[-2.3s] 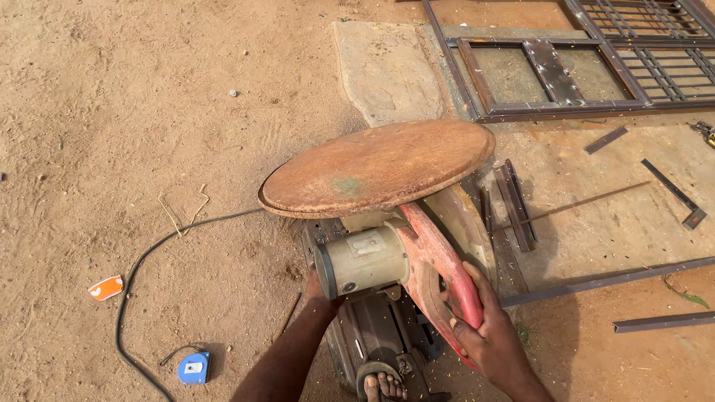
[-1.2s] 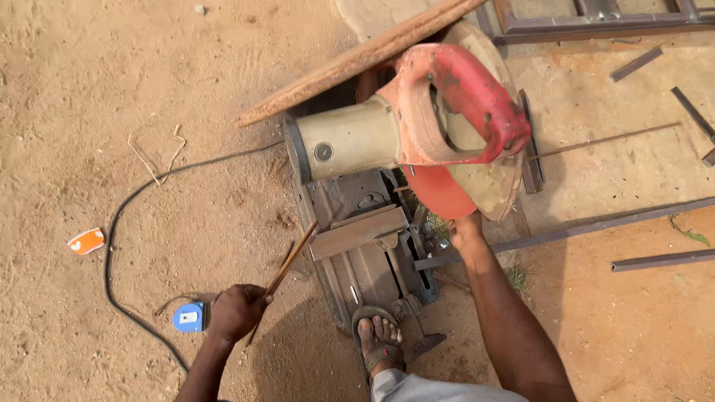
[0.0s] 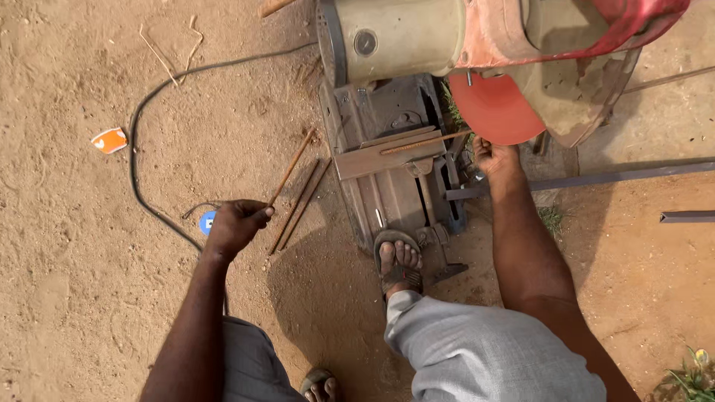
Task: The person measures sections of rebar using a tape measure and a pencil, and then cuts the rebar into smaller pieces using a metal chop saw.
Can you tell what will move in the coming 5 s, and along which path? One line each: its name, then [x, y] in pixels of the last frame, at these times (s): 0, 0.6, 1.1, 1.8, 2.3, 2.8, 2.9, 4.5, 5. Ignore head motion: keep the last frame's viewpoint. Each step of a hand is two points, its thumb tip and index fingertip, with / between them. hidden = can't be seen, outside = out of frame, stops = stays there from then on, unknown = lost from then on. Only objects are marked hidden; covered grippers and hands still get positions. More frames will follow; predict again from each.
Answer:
long rusty rebar: [626, 89] [459, 122] [461, 115] [614, 95] [616, 91] [465, 118] [461, 118] [464, 121] [454, 116]
short rusty rebar piece: [290, 170] [327, 122] [379, 127] [378, 153] [386, 150] [386, 136] [386, 136] [396, 136] [394, 133]
left hand: [270, 210]/[269, 209] [298, 166]/[295, 162] [343, 138]/[341, 135] [338, 164]/[331, 160] [334, 166]/[337, 156] [349, 143]/[350, 127] [353, 142]/[354, 124] [353, 143]/[357, 127] [355, 146]/[351, 139]
right hand: [490, 116]/[491, 122] [499, 99]/[497, 100] [476, 108]/[482, 107] [469, 128]/[468, 126] [469, 124]/[466, 123] [479, 113]/[485, 112] [478, 111]/[483, 111] [484, 112]/[486, 113] unknown

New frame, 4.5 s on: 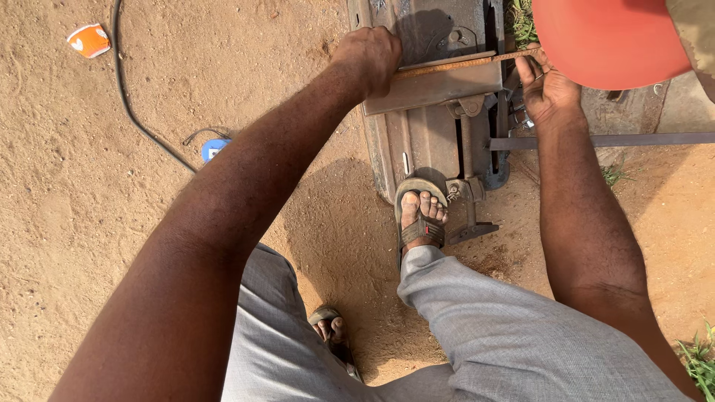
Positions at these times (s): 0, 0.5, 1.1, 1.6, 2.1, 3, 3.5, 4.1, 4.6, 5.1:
red-handled metal chop saw: [492, 39] [492, 39] [514, 54] [527, 80] [501, 72] [498, 68] [504, 27] stops
long rusty rebar: [516, 55] [510, 55] hidden hidden outside outside [501, 62] stops
short rusty rebar piece: [430, 69] [433, 64] hidden hidden hidden hidden [405, 123] [294, 146] stops
short rusty rebar piece: hidden hidden hidden hidden hidden hidden [417, 110] [471, 120] [534, 79] [554, 87]
left hand: [374, 74]/[381, 53] [376, 78]/[372, 69] [397, 61]/[382, 50] [362, 111]/[366, 103] [372, 48]/[391, 36] [377, 112]/[371, 101] [396, 153]/[397, 152] [376, 161]/[372, 122] [433, 104]/[458, 77] [445, 136]/[450, 87]

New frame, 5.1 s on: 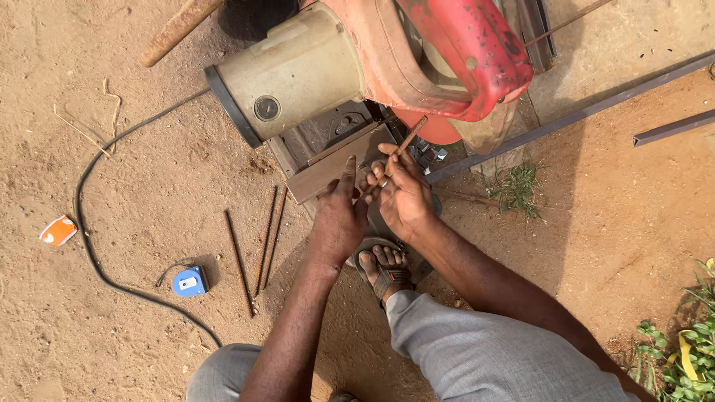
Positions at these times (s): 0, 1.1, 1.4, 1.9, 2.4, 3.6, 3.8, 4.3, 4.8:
short rusty rebar piece: [274, 238] [274, 238] [274, 238] [265, 234] [305, 226] [395, 171] [395, 172] [369, 213] hidden
short rusty rebar piece: [393, 159] [353, 210] [291, 298] stops
left hand: [363, 202]/[351, 161] [368, 254]/[357, 253] [249, 244]/[254, 248] [271, 257]/[265, 251] [282, 254]/[291, 243] [361, 233]/[359, 224] [375, 235]/[366, 226] [325, 169]/[327, 157] outside/[461, 7]
right hand: [397, 158]/[382, 152] [391, 186]/[374, 185] [335, 262]/[329, 249] [338, 263]/[331, 258] [316, 246]/[295, 231] [387, 207]/[375, 200] [384, 206]/[378, 196] [378, 229]/[364, 214] [366, 207]/[367, 181]

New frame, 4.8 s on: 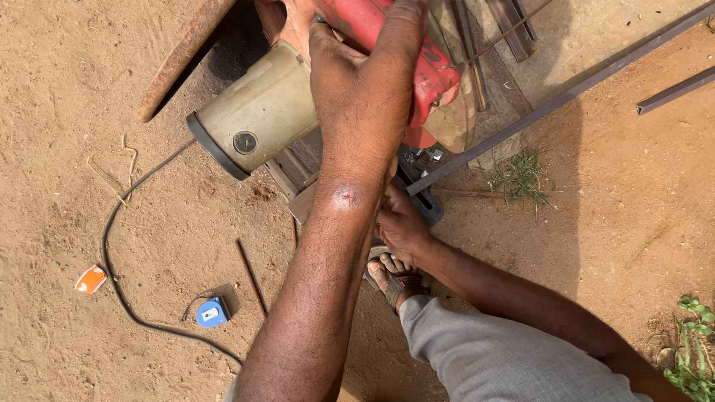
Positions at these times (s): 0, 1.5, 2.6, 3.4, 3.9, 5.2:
short rusty rebar piece: [295, 232] [295, 232] [279, 228] [361, 169] [365, 167] [378, 188]
short rusty rebar piece: hidden [387, 185] [306, 285] stops
left hand: outside/[384, 6] [393, 239]/[378, 235] [307, 244]/[304, 246] [309, 209]/[320, 209] [322, 212]/[328, 215] [380, 247]/[374, 251]
right hand: [363, 205]/[361, 181] [386, 193]/[382, 186] [338, 255]/[345, 266] [368, 170]/[363, 162] [370, 166]/[364, 162] [379, 182]/[369, 178]

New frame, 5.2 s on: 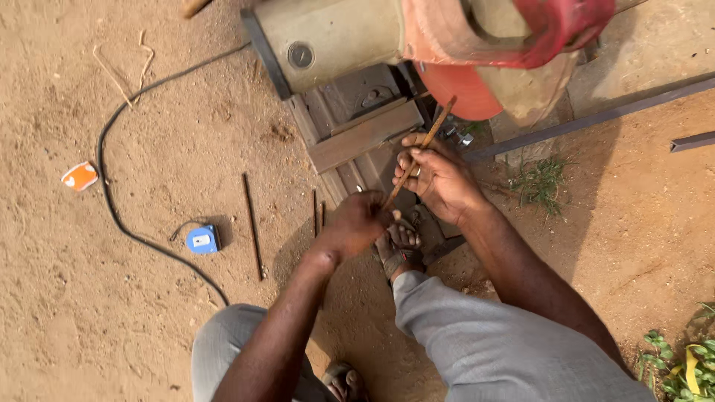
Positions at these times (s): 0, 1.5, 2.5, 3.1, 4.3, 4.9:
blue tape measure: [202, 239] [202, 239] [202, 239] [202, 239] [202, 239] [215, 228]
long rusty rebar: [635, 8] [635, 8] [635, 8] hidden [335, 187] [298, 209]
short rusty rebar piece: [252, 227] [237, 204] [294, 226] stops
short rusty rebar piece: [420, 153] [367, 159] [307, 243] stops
left hand: [399, 216]/[390, 218] [252, 219]/[244, 225] [273, 215]/[270, 215] [246, 209]/[241, 205] [232, 248]/[229, 249] [231, 234]/[213, 211]
right hand: [416, 148]/[406, 141] [370, 171]/[358, 174] [452, 157]/[453, 164] [465, 78]/[459, 84] [365, 194]/[369, 185] [361, 235]/[353, 230]

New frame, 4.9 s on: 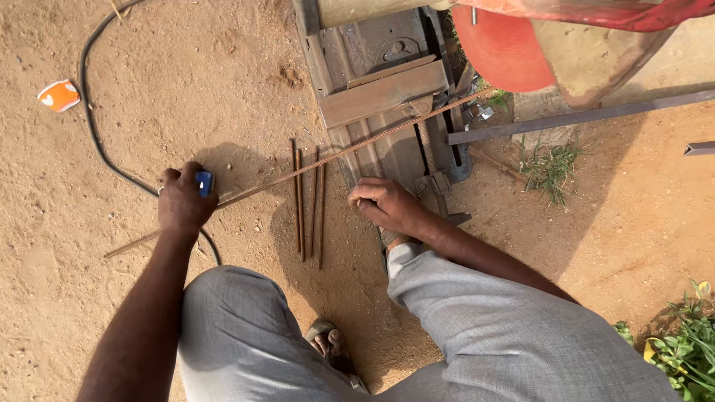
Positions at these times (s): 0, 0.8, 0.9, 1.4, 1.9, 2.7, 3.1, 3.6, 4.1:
blue tape measure: [203, 182] [363, 178] [366, 181] [329, 165] [330, 170] [335, 171] stops
long rusty rebar: [302, 170] [302, 170] [302, 170] [302, 170] [281, 188] [284, 195] stops
left hand: [217, 190]/[198, 164] [370, 191]/[360, 161] [378, 202]/[364, 163] [336, 171]/[331, 150] [336, 166]/[329, 165] [334, 169]/[329, 169] [338, 166]/[329, 172] stops
right hand: [361, 204]/[354, 198] [375, 180]/[366, 169] [379, 180]/[372, 173] [500, 81]/[507, 71] [501, 103]/[500, 103] stops

